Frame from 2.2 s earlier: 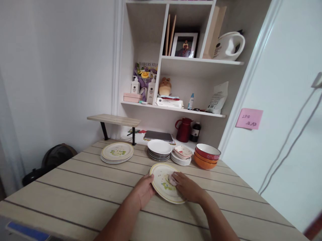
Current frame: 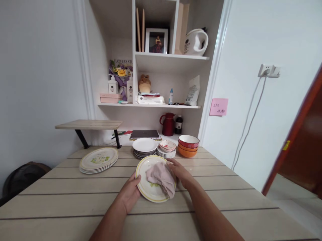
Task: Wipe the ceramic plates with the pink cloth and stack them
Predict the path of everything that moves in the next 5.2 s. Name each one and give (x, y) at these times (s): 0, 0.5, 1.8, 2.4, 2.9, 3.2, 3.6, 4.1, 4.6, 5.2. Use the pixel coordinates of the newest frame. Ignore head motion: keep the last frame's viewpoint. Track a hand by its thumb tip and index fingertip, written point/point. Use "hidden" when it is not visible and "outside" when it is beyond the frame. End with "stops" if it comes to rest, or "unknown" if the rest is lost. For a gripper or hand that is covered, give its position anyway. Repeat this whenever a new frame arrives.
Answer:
cream plate with yellow rim and green floral print: (155, 179) (170, 180) (190, 172) stops
cream plate with yellow rim and green floral print: (99, 159) (99, 159) (99, 159) (99, 159) (99, 161) (105, 160) (117, 167) (141, 183) (153, 190) (153, 178)
pale pink cloth: (162, 178) (175, 179) (188, 169) (155, 193) (155, 192) (155, 192) (154, 193) (159, 181) (153, 187) (156, 182)
left hand: (144, 177)/(144, 169) (146, 176)/(146, 171) (134, 174)/(141, 169) (107, 176)/(104, 169) (98, 175)/(101, 170) (104, 169)/(107, 167) (114, 179)/(118, 176) (131, 201)/(139, 194) (128, 193)/(130, 175) (138, 173)/(148, 176)
right hand: (168, 163)/(165, 160) (178, 168)/(177, 163) (189, 165)/(187, 165) (159, 192)/(155, 194) (158, 191)/(155, 192) (158, 192)/(155, 193) (160, 193)/(154, 194) (160, 180)/(156, 178) (160, 189)/(152, 184) (160, 184)/(153, 180)

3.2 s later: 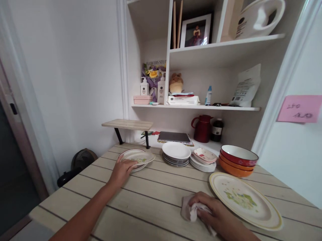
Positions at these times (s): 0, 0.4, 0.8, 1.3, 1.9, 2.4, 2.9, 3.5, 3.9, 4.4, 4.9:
cream plate with yellow rim and green floral print: (137, 158) (149, 167) (175, 193) (188, 205) (189, 191) (183, 190) (182, 189) (185, 193) (188, 194) (197, 203) (189, 195)
pale pink cloth: (193, 210) (192, 211) (198, 198) (188, 201) (194, 198) (190, 184) (182, 187) (191, 174) (194, 172) (171, 181) (193, 171)
left hand: (137, 167)/(139, 165) (146, 181)/(150, 178) (165, 211)/(174, 207) (158, 198)/(161, 179) (172, 181)/(184, 188) (175, 183)/(176, 177) (175, 187)/(177, 177) (178, 188)/(177, 175) (181, 192)/(176, 174) (186, 193)/(183, 179) (180, 192)/(176, 176)
right hand: (196, 211)/(191, 210) (199, 213)/(191, 211) (201, 198)/(193, 193) (198, 207)/(187, 197) (198, 202)/(189, 193) (192, 188)/(186, 183) (196, 209)/(179, 185) (197, 178)/(194, 174) (198, 175)/(194, 168) (170, 183)/(165, 179) (196, 176)/(191, 172)

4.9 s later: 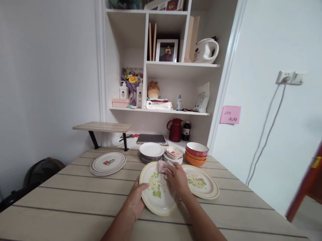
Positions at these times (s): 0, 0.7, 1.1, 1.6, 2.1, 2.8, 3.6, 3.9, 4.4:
cream plate with yellow rim and green floral print: (159, 188) (160, 188) (155, 185) (151, 182) (154, 183) (157, 185) (152, 183) (152, 183) (153, 185)
pale pink cloth: (164, 167) (151, 171) (161, 170) (162, 192) (148, 199) (145, 171) (150, 193) (150, 193) (152, 189)
left hand: (151, 185)/(150, 173) (152, 187)/(148, 171) (148, 186)/(146, 173) (145, 179)/(146, 173) (143, 174)/(150, 174) (138, 172)/(151, 170) stops
right hand: (167, 170)/(163, 168) (156, 177)/(150, 171) (165, 174)/(160, 171) (162, 197)/(160, 193) (149, 207)/(145, 201) (148, 177)/(144, 172) (159, 207)/(146, 185) (162, 196)/(150, 191) (160, 204)/(156, 167)

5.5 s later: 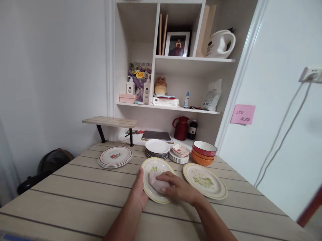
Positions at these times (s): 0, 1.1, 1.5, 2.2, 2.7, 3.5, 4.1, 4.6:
cream plate with yellow rim and green floral print: (158, 180) (161, 182) (161, 181) (160, 180) (162, 181) (168, 186) (163, 181) (161, 180)
pale pink cloth: (158, 181) (168, 165) (158, 180) (169, 180) (153, 176) (149, 173) (163, 199) (169, 165)
left hand: (145, 168)/(156, 167) (150, 169)/(154, 167) (149, 168)/(153, 166) (149, 170)/(152, 166) (148, 168)/(154, 166) (148, 168)/(157, 169) (147, 167)/(160, 168) (156, 173)/(152, 167)
right hand: (164, 189)/(156, 180) (172, 171)/(171, 167) (163, 186)/(159, 178) (176, 184)/(169, 179) (158, 179)/(153, 173) (154, 180)/(148, 174) (169, 202)/(159, 196) (173, 170)/(170, 163)

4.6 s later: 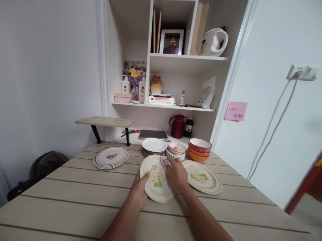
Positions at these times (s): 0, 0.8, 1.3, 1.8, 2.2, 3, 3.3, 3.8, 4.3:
pale pink cloth: (166, 163) (164, 169) (149, 175) (168, 174) (166, 159) (156, 161) (165, 170) (148, 176) (162, 171)
left hand: (153, 172)/(149, 166) (149, 170)/(148, 165) (145, 166)/(148, 164) (147, 168)/(147, 165) (150, 169)/(147, 166) (153, 170)/(151, 166) (148, 168)/(147, 165) (141, 166)/(152, 164) (140, 166)/(149, 164)
right hand: (170, 167)/(166, 161) (170, 173)/(165, 170) (157, 177)/(149, 172) (174, 177)/(170, 172) (168, 162)/(166, 157) (160, 166)/(154, 160) (171, 175)/(165, 171) (154, 179)/(145, 176) (166, 175)/(162, 171)

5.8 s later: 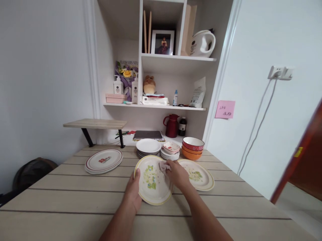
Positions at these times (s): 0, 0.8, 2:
cream plate with yellow rim and green floral print: (153, 179) (162, 188) (154, 181)
pale pink cloth: (165, 167) (143, 168) (145, 173)
right hand: (169, 171)/(166, 166) (148, 173)/(141, 166) (149, 177)/(144, 172)

